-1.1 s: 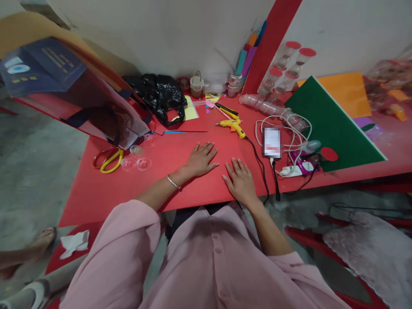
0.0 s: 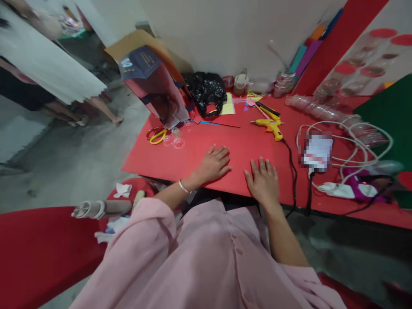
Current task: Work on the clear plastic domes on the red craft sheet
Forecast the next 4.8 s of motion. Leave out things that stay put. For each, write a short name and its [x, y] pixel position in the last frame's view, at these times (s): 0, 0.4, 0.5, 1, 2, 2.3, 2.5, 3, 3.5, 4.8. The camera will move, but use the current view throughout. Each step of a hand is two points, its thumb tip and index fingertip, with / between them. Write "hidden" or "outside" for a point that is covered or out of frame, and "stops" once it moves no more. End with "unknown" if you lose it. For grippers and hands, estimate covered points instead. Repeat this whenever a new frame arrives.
left hand: [230, 165]/[230, 158] [200, 191]/[197, 172] [195, 189]/[192, 172] [185, 185]/[189, 174] [183, 184]/[187, 174] [200, 175]/[200, 166] [207, 175]/[205, 163] [206, 175]/[204, 163] [188, 180]/[184, 166] [213, 173]/[206, 180]
right hand: [245, 172]/[250, 161] [245, 173]/[250, 161] [245, 172]/[250, 161] [256, 195]/[257, 180] [256, 197]/[256, 184] [257, 197]/[256, 185] [258, 197]/[256, 185] [226, 158]/[227, 162] [220, 161]/[224, 150] [220, 161]/[224, 150]

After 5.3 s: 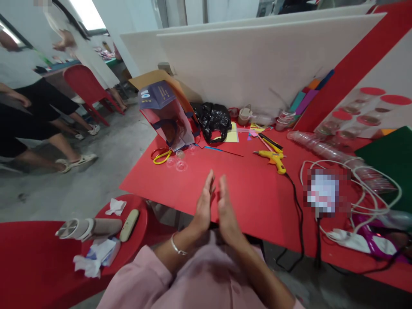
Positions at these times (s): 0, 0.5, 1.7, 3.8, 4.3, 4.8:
left hand: [213, 196]/[212, 176] [212, 188]/[222, 173] [223, 171]/[213, 174] [252, 210]/[259, 184] [219, 200]/[218, 182] [182, 219]/[179, 210]

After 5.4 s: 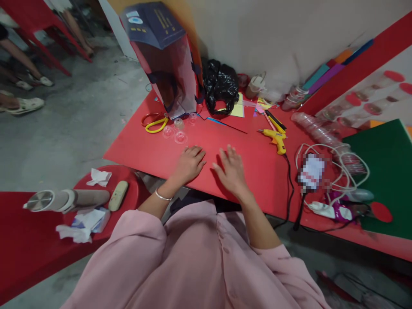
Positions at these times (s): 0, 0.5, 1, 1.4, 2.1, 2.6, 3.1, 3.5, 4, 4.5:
left hand: [204, 161]/[206, 152] [182, 186]/[182, 176] [210, 175]/[213, 164] [241, 167]/[242, 163] [253, 141]/[252, 146] [253, 133]/[248, 147] [251, 136]/[251, 142] [248, 151]/[256, 138] [253, 151]/[266, 145] [253, 154]/[267, 149]
right hand: [215, 165]/[221, 151] [201, 169]/[205, 155] [224, 164]/[221, 165] [249, 160]/[246, 165] [260, 154]/[257, 166] [272, 116]/[271, 121] [265, 106]/[267, 108] [255, 123]/[255, 126] [264, 134]/[265, 132] [267, 138]/[267, 140]

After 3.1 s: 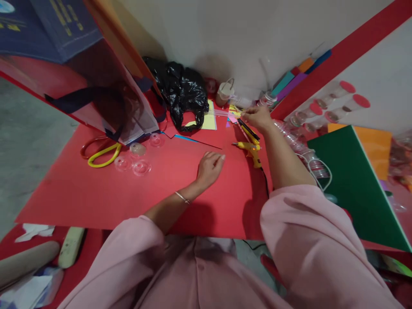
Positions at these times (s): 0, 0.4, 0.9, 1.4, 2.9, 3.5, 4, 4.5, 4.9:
clear plastic dome: [142, 167] [142, 167] [142, 167] [142, 167] [142, 167] [142, 167] [142, 167] [138, 168] [163, 177]
left hand: [225, 157]/[225, 162] [224, 171]/[231, 157] [228, 174]/[241, 165] [228, 178]/[242, 171] [209, 189]/[211, 174] [193, 203]/[187, 184] [152, 184]/[153, 181] [141, 173]/[139, 163] [170, 180]/[169, 174]
right hand: [236, 118]/[239, 119] [226, 146]/[228, 146] [237, 161]/[238, 156] [241, 164]/[241, 165] [221, 183]/[227, 169] [224, 181]/[221, 173] [200, 178]/[200, 165] [201, 176]/[200, 166] [169, 184]/[159, 167]

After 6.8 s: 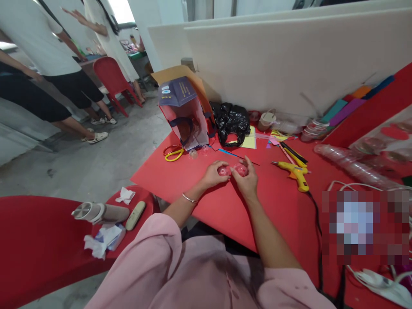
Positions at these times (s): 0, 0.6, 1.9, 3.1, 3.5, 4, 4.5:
clear plastic dome: [241, 170] [237, 170] [233, 172] [233, 173] [233, 172] [229, 171] hidden
clear plastic dome: [223, 171] [218, 169] [219, 169] [220, 183] stops
clear plastic dome: [205, 151] [205, 151] [205, 151] [207, 151] [215, 160] [225, 168] hidden
left hand: [229, 177]/[229, 167] [224, 172]/[223, 162] [221, 169]/[225, 165] [210, 152]/[209, 146] [217, 159]/[218, 155] [228, 170]/[231, 164] [227, 169]/[228, 161]
right hand: [233, 168]/[244, 156] [230, 169]/[240, 157] [227, 171]/[232, 163] [235, 169]/[232, 165] [230, 170]/[230, 162] [233, 174]/[229, 164] [227, 174]/[227, 165]

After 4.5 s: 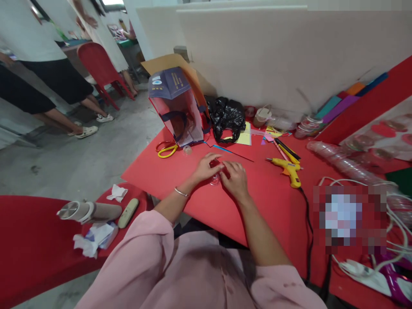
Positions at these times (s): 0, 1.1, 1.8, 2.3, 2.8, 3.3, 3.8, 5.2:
clear plastic dome: [214, 179] [214, 179] [214, 179] [221, 172] [221, 167] [225, 168] [222, 169] [222, 166]
left hand: [221, 165]/[223, 157] [193, 150]/[194, 148] [190, 153]/[186, 143] [228, 179]/[228, 165] [216, 171]/[220, 161] [224, 173]/[225, 165] [221, 169]/[221, 160] [221, 167]/[218, 160]
right hand: [222, 171]/[221, 162] [231, 165]/[228, 164] [233, 164]/[230, 166] [225, 172]/[229, 158] [222, 174]/[223, 159] [226, 176]/[225, 161] [225, 170]/[225, 161] [225, 171]/[226, 159]

